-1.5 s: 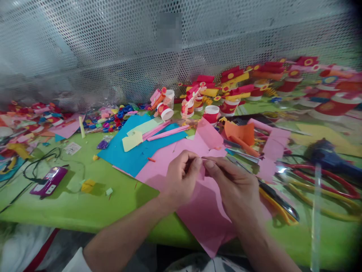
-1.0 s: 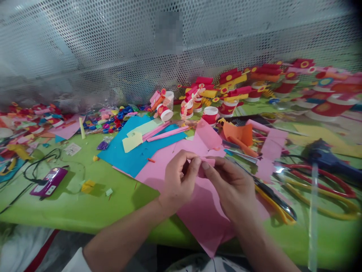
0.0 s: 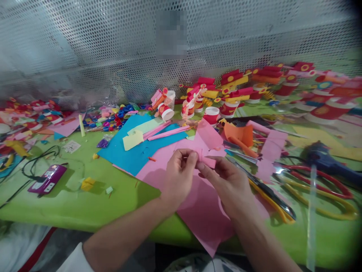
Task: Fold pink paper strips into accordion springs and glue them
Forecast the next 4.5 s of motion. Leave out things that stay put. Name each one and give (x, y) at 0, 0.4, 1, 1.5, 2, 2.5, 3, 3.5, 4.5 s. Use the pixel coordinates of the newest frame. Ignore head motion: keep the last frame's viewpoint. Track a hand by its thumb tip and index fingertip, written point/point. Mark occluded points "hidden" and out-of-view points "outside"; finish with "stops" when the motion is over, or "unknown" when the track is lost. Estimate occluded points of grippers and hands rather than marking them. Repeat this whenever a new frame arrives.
small folded pink paper strip: (206, 161) (212, 158) (205, 160) (203, 161) (196, 160) (198, 160) (201, 157) (201, 159) (208, 154)
left hand: (196, 152)/(195, 156) (206, 158)/(203, 159) (206, 158)/(202, 164) (201, 155)/(201, 161) (197, 153)/(196, 158) (200, 157)/(196, 159) (205, 160)/(206, 158) (214, 171)/(209, 160) (213, 161)/(201, 158)
right hand: (198, 164)/(200, 161) (205, 163)/(207, 163) (203, 163)/(208, 164) (204, 164)/(203, 159) (204, 165)/(192, 157) (207, 166)/(194, 157) (208, 162)/(204, 161) (209, 162)/(207, 165) (213, 157)/(214, 159)

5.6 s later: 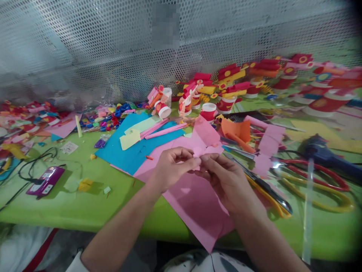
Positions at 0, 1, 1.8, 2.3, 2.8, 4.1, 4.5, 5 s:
small folded pink paper strip: (199, 153) (202, 154) (206, 154) (201, 157) (200, 160) (203, 155) (205, 156) (206, 156)
left hand: (203, 159)/(195, 164) (203, 157)/(199, 153) (202, 160)/(201, 159) (200, 157)/(197, 156) (200, 159)/(200, 157) (204, 158)/(200, 152) (205, 160)/(205, 157) (210, 170)/(206, 154)
right hand: (202, 156)/(202, 160) (203, 159)/(206, 157) (206, 161)/(210, 153) (203, 161)/(204, 155) (202, 162)/(205, 159) (204, 158)/(202, 153) (206, 159)/(208, 153) (209, 158)/(208, 153)

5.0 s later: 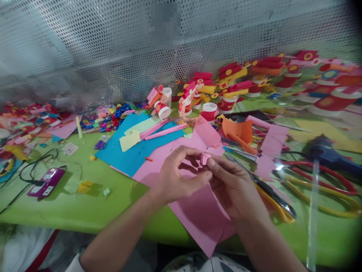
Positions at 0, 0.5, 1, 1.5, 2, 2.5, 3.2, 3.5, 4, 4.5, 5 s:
small folded pink paper strip: (205, 159) (207, 157) (205, 156) (204, 155) (203, 157) (209, 160) (211, 168) (209, 167) (216, 170) stops
left hand: (209, 172)/(206, 157) (206, 164)/(207, 156) (204, 158)/(207, 156) (203, 158)/(201, 156) (203, 160)/(205, 160) (209, 168)/(207, 157) (209, 175)/(221, 166) (208, 174)/(219, 165) (214, 177)/(219, 171) (214, 178)/(215, 171) (214, 173)/(211, 169)
right hand: (208, 160)/(208, 155) (210, 160)/(212, 153) (210, 161)/(210, 154) (206, 165)/(205, 156) (206, 161)/(205, 155) (208, 163)/(208, 161) (213, 175)/(218, 165) (211, 172)/(212, 170) (222, 170)/(221, 172) (222, 173)/(221, 178) (218, 182)/(218, 170)

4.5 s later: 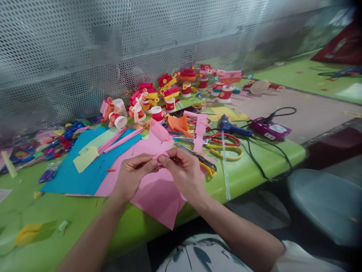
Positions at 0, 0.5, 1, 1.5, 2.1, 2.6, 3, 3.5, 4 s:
small folded pink paper strip: (159, 158) (158, 156) (129, 141) (133, 143) (138, 145) (138, 144) (140, 145) (149, 151) (145, 147)
scissors with red and yellow handles: (214, 144) (214, 144) (214, 144) (214, 144) (214, 145) (222, 147) (220, 146) (200, 153) (179, 165)
left hand: (157, 163)/(158, 157) (155, 159)/(155, 157) (129, 148)/(128, 145) (132, 151)/(132, 147) (136, 151)/(137, 149) (136, 151)/(138, 149) (138, 151)/(139, 149) (147, 152)/(149, 154) (144, 150)/(143, 152)
right hand: (159, 156)/(160, 160) (157, 164)/(159, 155) (222, 152)/(216, 153) (261, 139)/(254, 141) (233, 148)/(228, 148) (240, 146)/(237, 144) (241, 154)/(238, 152) (223, 172)/(208, 163) (198, 185)/(187, 175)

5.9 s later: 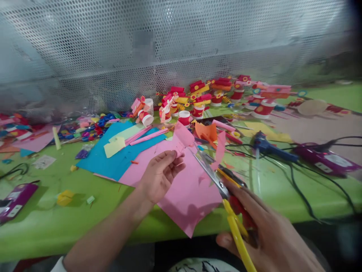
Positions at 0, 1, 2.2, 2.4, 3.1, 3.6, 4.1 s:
small folded pink paper strip: (178, 151) (180, 156) (183, 155) (183, 154) (181, 155) stops
scissors with red and yellow handles: (227, 202) (217, 197) (218, 197) (218, 196) (216, 195) (218, 197) (217, 194)
left hand: (177, 150)/(176, 154) (180, 154)/(181, 157) (181, 155)/(183, 158) (181, 154)/(183, 158) (181, 155)/(183, 158) stops
right hand: (217, 226)/(221, 179) (216, 208)/(213, 179) (219, 202)/(215, 180) (219, 203)/(215, 179) (216, 203)/(211, 178) (215, 204)/(211, 180) (215, 203)/(212, 175)

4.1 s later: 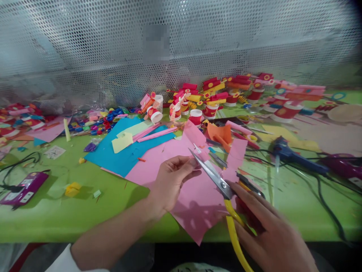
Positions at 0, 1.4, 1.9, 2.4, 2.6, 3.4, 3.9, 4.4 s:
small folded pink paper strip: (197, 160) (197, 159) (204, 162) (206, 164) (207, 165) (205, 164) (205, 162) (207, 169)
scissors with red and yellow handles: (231, 202) hidden (257, 206) (254, 207) (252, 207) (250, 208) (249, 207) hidden
left hand: (198, 159)/(199, 162) (196, 158)/(197, 160) (201, 162)/(207, 163) (202, 162)/(209, 161) (203, 164)/(210, 160) (202, 164)/(210, 161) (201, 161)/(203, 161) (207, 168)/(208, 169)

